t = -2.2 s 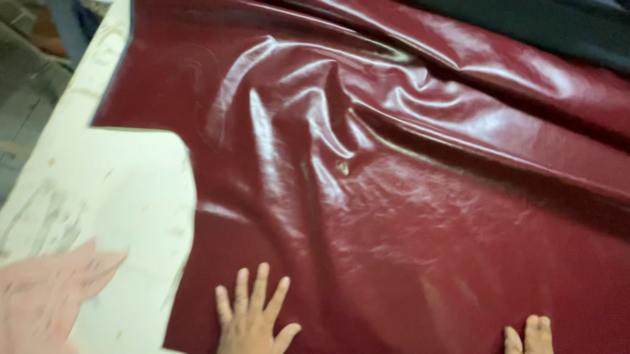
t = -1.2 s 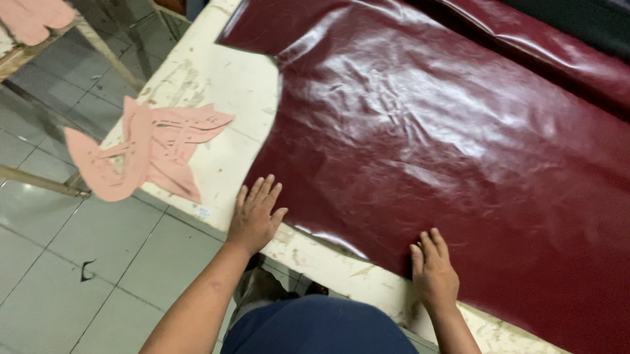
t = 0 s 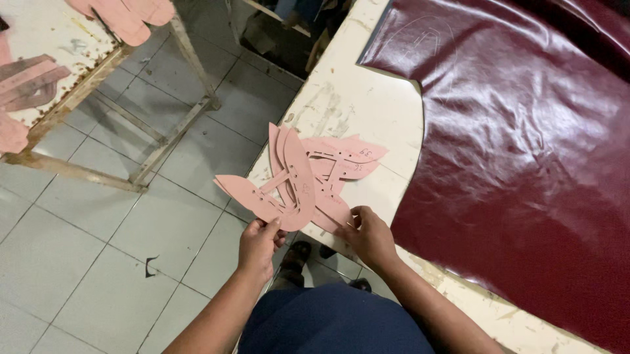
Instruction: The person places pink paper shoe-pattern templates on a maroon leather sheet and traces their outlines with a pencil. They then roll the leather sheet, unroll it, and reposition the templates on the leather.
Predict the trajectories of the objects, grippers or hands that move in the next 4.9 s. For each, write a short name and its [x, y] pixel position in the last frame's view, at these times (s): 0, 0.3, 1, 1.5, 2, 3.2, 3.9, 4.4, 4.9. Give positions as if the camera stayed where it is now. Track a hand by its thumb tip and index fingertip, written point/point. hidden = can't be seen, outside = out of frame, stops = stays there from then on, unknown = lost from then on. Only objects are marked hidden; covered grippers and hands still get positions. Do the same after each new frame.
maroon leather sheet: [522, 148] [522, 148] [522, 148] [522, 148] [522, 148] [583, 196] [588, 173] [590, 157] [589, 132]
stack of pink shoe templates: [278, 187] [285, 188] [267, 188] [272, 191] [308, 185] [282, 176] stops
pink U-shaped shoe template: [333, 172] [345, 177] [362, 135] [338, 181] [362, 168] [356, 185] stops
yellow pencil: hidden [355, 231] [399, 190] [346, 228] hidden [615, 353] [628, 309] outside outside
left hand: [278, 219]/[279, 221] [286, 225]/[290, 226] [264, 218]/[272, 218] [273, 227]/[279, 228] [299, 226]/[304, 220] [428, 252]/[434, 246] [472, 240]/[497, 223] [521, 208]/[517, 188] [526, 190]/[538, 160]
right hand: [338, 231]/[355, 217] [337, 239]/[342, 238] [387, 183]/[380, 193] [330, 240]/[347, 229] [328, 247]/[327, 236] outside outside [626, 272]/outside [629, 243]/outside

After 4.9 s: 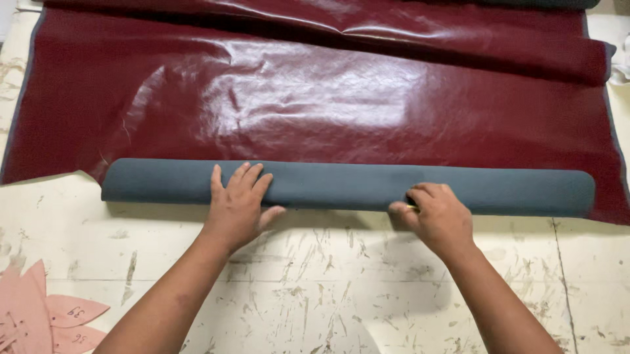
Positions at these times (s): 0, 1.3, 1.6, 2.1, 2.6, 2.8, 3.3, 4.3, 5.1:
maroon leather sheet: [330, 108] [304, 132] [304, 107] [312, 137] [315, 150] [314, 152] [303, 192] [309, 146] [302, 113]
yellow pencil: [411, 207] [423, 248] [420, 207] [465, 251] [457, 233] [454, 226] [454, 255] [409, 286] [411, 213]
left hand: [274, 208]/[266, 174] [225, 240]/[245, 217] [245, 182]/[230, 151] [220, 247]/[240, 234] [257, 249]/[245, 202] [236, 236]/[246, 200] [207, 241]/[209, 212] [211, 257]/[233, 209] [227, 199]/[244, 159]
right hand: [402, 208]/[413, 188] [426, 249]/[427, 240] [414, 207]/[424, 184] [466, 253]/[463, 241] [440, 250]/[457, 221] [452, 234]/[453, 198] [445, 261]/[442, 235] [418, 295]/[406, 251] [413, 223]/[415, 182]

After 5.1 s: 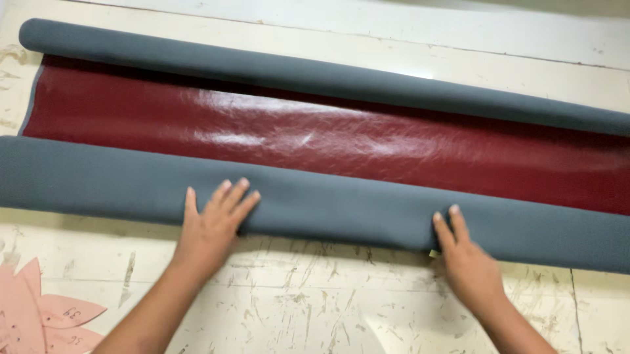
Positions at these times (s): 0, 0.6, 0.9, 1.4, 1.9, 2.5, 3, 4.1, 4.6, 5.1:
maroon leather sheet: [325, 152] [322, 198] [322, 168] [326, 149] [336, 121] [329, 254] [338, 200] [341, 162] [348, 222] outside
yellow pencil: [434, 254] [448, 224] [432, 152] [455, 252] [476, 213] [509, 268] [536, 260] hidden hidden hidden
left hand: [237, 236]/[257, 193] [250, 210]/[235, 184] [269, 140]/[232, 87] [215, 249]/[229, 201] [218, 189]/[235, 165] [236, 261]/[219, 244] [259, 243]/[228, 160] [245, 249]/[225, 213] outside outside
right hand: [436, 265]/[439, 221] [435, 226]/[440, 212] [420, 160]/[439, 124] [462, 253]/[452, 221] [482, 207]/[477, 191] [490, 275]/[492, 255] [497, 277]/[513, 236] [620, 293]/[597, 304] unknown

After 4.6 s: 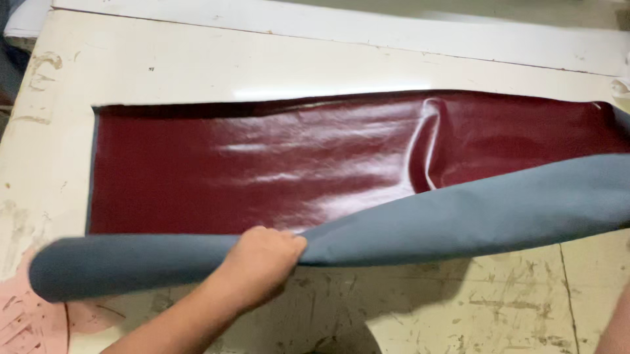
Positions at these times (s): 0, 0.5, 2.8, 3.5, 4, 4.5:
maroon leather sheet: [345, 187] [398, 243] [312, 180] [333, 170] [334, 211] [313, 249]
left hand: [286, 260]/[291, 257] [455, 346]/[432, 340] [145, 93]/[139, 107] [173, 206]/[181, 217] [195, 257]/[199, 255] [113, 294]/[81, 305]

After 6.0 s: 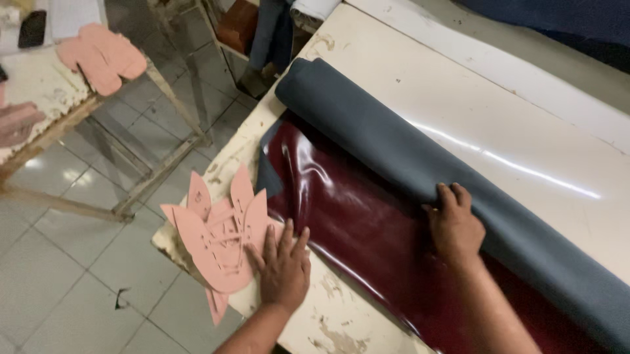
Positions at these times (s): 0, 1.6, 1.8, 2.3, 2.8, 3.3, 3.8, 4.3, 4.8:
maroon leather sheet: [413, 221] [485, 229] [493, 237] [476, 270] [443, 258] [444, 205] [458, 207] [408, 209] [355, 196]
stack of pink shoe templates: [222, 241] [222, 241] [222, 241] [222, 241] [222, 241] [222, 241] [222, 241] [222, 241] [210, 227]
left hand: [305, 254]/[304, 228] [315, 235]/[305, 234] [315, 213]/[320, 211] [282, 256]/[273, 242] [259, 279]/[246, 269] [264, 286]/[235, 264] [297, 292]/[280, 272] [250, 277]/[250, 262] [217, 207]/[210, 197]
right hand: [427, 206]/[442, 184] [392, 326]/[396, 319] outside outside outside [539, 171]/[577, 140] [397, 295]/[400, 274] [296, 305]/[305, 265] [257, 290]/[294, 247]

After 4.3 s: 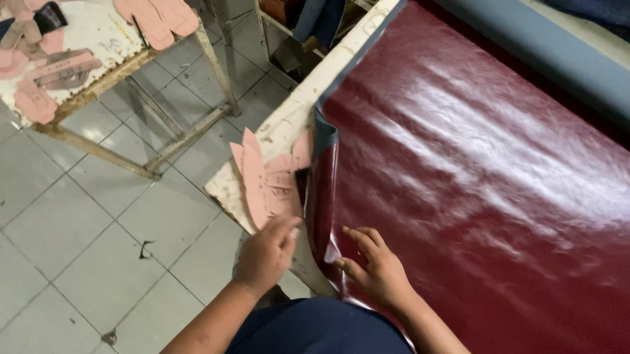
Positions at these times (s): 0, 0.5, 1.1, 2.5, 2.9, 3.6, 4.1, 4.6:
maroon leather sheet: [472, 177] [413, 164] [456, 197] [497, 235] stops
stack of pink shoe templates: [268, 185] [252, 180] [208, 114] [421, 168] stops
pink U-shaped shoe template: hidden hidden hidden [452, 222] [452, 222] [454, 217] [532, 243] [532, 243]
pink U-shaped shoe template: hidden hidden hidden [430, 240] [430, 240] [430, 240] [430, 240] [561, 235]
left hand: [294, 233]/[293, 221] [265, 166]/[257, 157] [191, 105]/[181, 89] [313, 178]/[319, 150] [310, 171]/[318, 143] [275, 197]/[286, 170] stops
right hand: [339, 263]/[348, 229] [296, 248]/[334, 213] [407, 237]/[407, 237] [434, 269]/[467, 266] [435, 265]/[467, 264] [411, 241]/[439, 248] [379, 238]/[411, 239] [499, 239]/[502, 250]

